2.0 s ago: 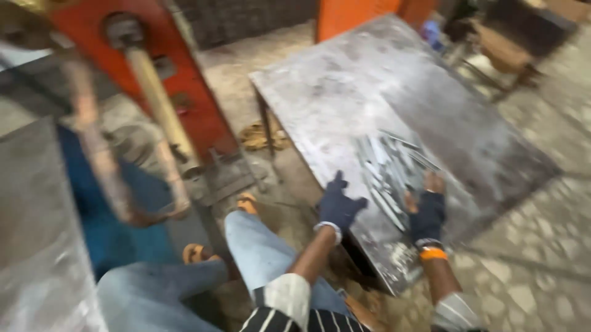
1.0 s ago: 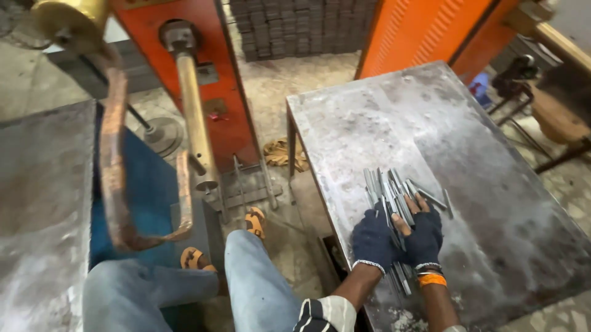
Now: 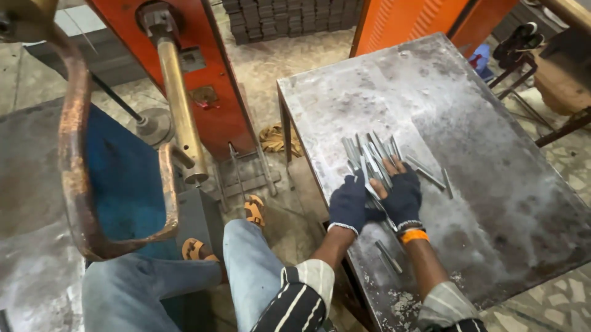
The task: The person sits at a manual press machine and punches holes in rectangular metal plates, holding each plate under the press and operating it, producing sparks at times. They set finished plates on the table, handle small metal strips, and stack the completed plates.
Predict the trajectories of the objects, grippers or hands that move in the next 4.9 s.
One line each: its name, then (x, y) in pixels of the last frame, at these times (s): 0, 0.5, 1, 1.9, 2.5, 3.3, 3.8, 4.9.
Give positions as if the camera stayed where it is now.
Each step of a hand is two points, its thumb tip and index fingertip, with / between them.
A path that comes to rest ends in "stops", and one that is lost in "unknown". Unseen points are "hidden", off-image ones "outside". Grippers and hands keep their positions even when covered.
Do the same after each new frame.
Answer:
bunch of narrow metal strips: (374, 166) (379, 174) (369, 161) (367, 162) (360, 156) (363, 154) stops
left hand: (382, 214)/(361, 172) (384, 222)/(362, 168) (369, 195)/(350, 161) (371, 205)/(340, 160) (400, 238)/(369, 183) (372, 193)/(341, 152) (365, 198)/(333, 159) (344, 191)/(327, 163)
right hand: (371, 182)/(385, 160) (382, 224)/(419, 189) (367, 203)/(391, 161) (396, 178)/(433, 162) (382, 162)/(397, 149) (366, 179)/(393, 161) (384, 175)/(410, 160) (403, 243)/(412, 235)

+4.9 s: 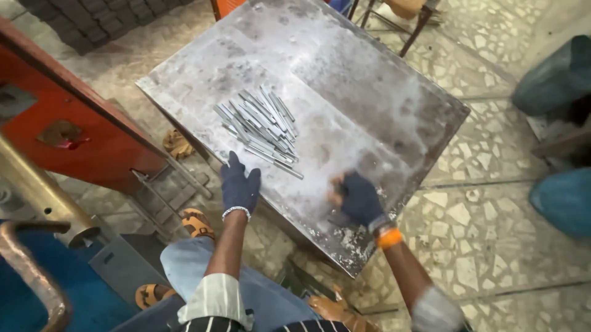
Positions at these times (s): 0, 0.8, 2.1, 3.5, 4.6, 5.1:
small flat metal gauge piece: hidden (247, 178) outside (298, 159) (290, 169) (207, 264)
rectangular metal plate with holes: hidden hidden outside (156, 327) (227, 261) (202, 259)
left hand: (258, 171)/(230, 151) (241, 173)/(232, 156) outside (112, 329)/(113, 314) (197, 248)/(204, 236) (200, 260)/(203, 252)
right hand: (327, 194)/(332, 183) (274, 159)/(278, 155) outside (295, 164)/(306, 160) (292, 175)/(297, 165) (205, 273)/(214, 259)

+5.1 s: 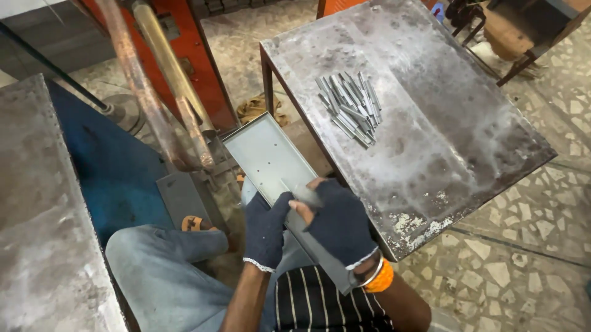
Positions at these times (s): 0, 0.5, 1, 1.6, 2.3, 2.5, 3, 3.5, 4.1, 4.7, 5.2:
small flat metal gauge piece: (303, 193) (301, 188) hidden hidden hidden hidden hidden hidden hidden (125, 324) outside
rectangular metal plate with holes: (286, 196) (287, 195) (297, 199) (218, 241) (184, 241) (181, 240) (151, 196) (146, 211) (98, 279) outside outside
narrow metal strip: hidden hidden (318, 165) (249, 172) (227, 178) (227, 172) (217, 166) (218, 172) (166, 201) hidden hidden
left hand: (287, 195)/(287, 191) (289, 196)/(288, 185) (291, 194)/(287, 179) (221, 214)/(169, 183) (200, 218)/(154, 188) (196, 211)/(151, 180) (156, 162)/(122, 122) (162, 177)/(130, 140) (131, 236)/(97, 214) outside outside
right hand: (300, 199)/(308, 191) (311, 190)/(314, 183) (323, 181)/(323, 163) (255, 188)/(270, 195) (231, 196)/(249, 207) (229, 193)/(247, 203) (228, 193)/(231, 178) (236, 216)/(242, 207) (173, 229)/(197, 228) (129, 328)/(135, 319) outside/(126, 329)

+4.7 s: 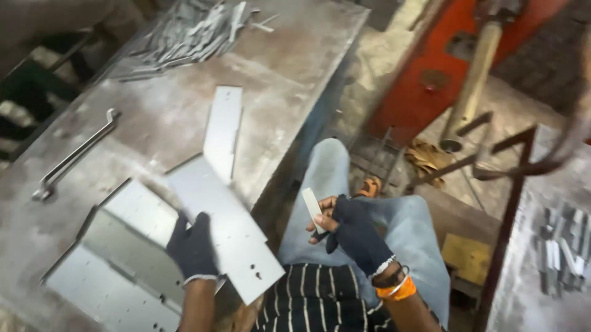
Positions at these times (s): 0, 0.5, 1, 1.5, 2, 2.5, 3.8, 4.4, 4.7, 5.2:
small flat metal gauge piece: (313, 208) (300, 210) (318, 195) (330, 189) (344, 188) (395, 194) (550, 288) (550, 286) (548, 279) (589, 324)
rectangular metal plate with holes: (224, 227) (132, 243) (139, 238) stops
rectangular metal plate with holes: (223, 132) (223, 132) (223, 138) (272, 155) (256, 158) (316, 179) (510, 292) (514, 268) (522, 282) (566, 308)
left hand: (203, 215)/(190, 206) (110, 264)/(96, 252) (264, 145)/(236, 139) (263, 155)/(247, 158) (247, 151)/(238, 145) (307, 161)/(313, 160) (503, 260)/(503, 259) (503, 257)/(502, 253) (517, 267)/(513, 261) (545, 280)/(535, 266)
right hand: (318, 215)/(315, 212) (306, 216)/(302, 209) (325, 200)/(319, 192) (336, 193)/(330, 188) (349, 193)/(342, 186) (400, 194)/(394, 194) (553, 294)/(563, 301) (550, 286)/(551, 284) (544, 291)/(555, 284) (584, 315)/outside

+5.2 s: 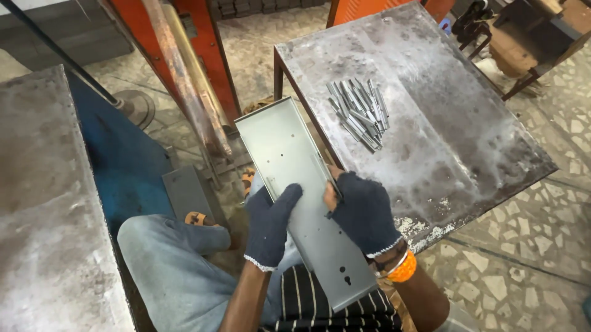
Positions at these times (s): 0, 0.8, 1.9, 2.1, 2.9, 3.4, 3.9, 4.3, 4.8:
small flat metal gauge piece: (334, 189) hidden hidden hidden hidden hidden outside outside outside
rectangular metal plate with holes: (306, 201) (231, 220) (196, 196) (180, 177) (189, 205) (131, 255) outside outside outside
narrow metal strip: (326, 169) (258, 170) (235, 153) (231, 155) (235, 174) (167, 197) hidden hidden hidden
left hand: (295, 188)/(293, 178) (221, 196)/(166, 164) (188, 171)/(146, 137) (172, 149)/(136, 109) (180, 170)/(152, 139) (127, 228)/(106, 209) outside outside outside
right hand: (327, 187)/(327, 165) (264, 191)/(261, 172) (239, 178)/(257, 180) (240, 179)/(250, 173) (247, 214)/(253, 207) (178, 222)/(195, 217) outside/(106, 330) outside outside

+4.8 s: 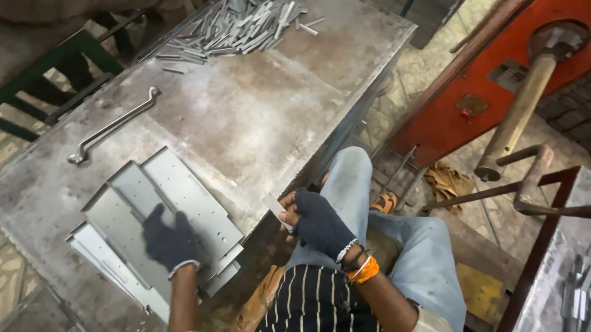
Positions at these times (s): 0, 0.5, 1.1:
small flat metal gauge piece: (277, 209) (418, 219) hidden
left hand: (181, 214)/(162, 207) (388, 199)/(388, 186) (509, 289)/(508, 276)
right hand: (281, 213)/(282, 211) (424, 225)/(419, 216) (562, 301)/(583, 308)

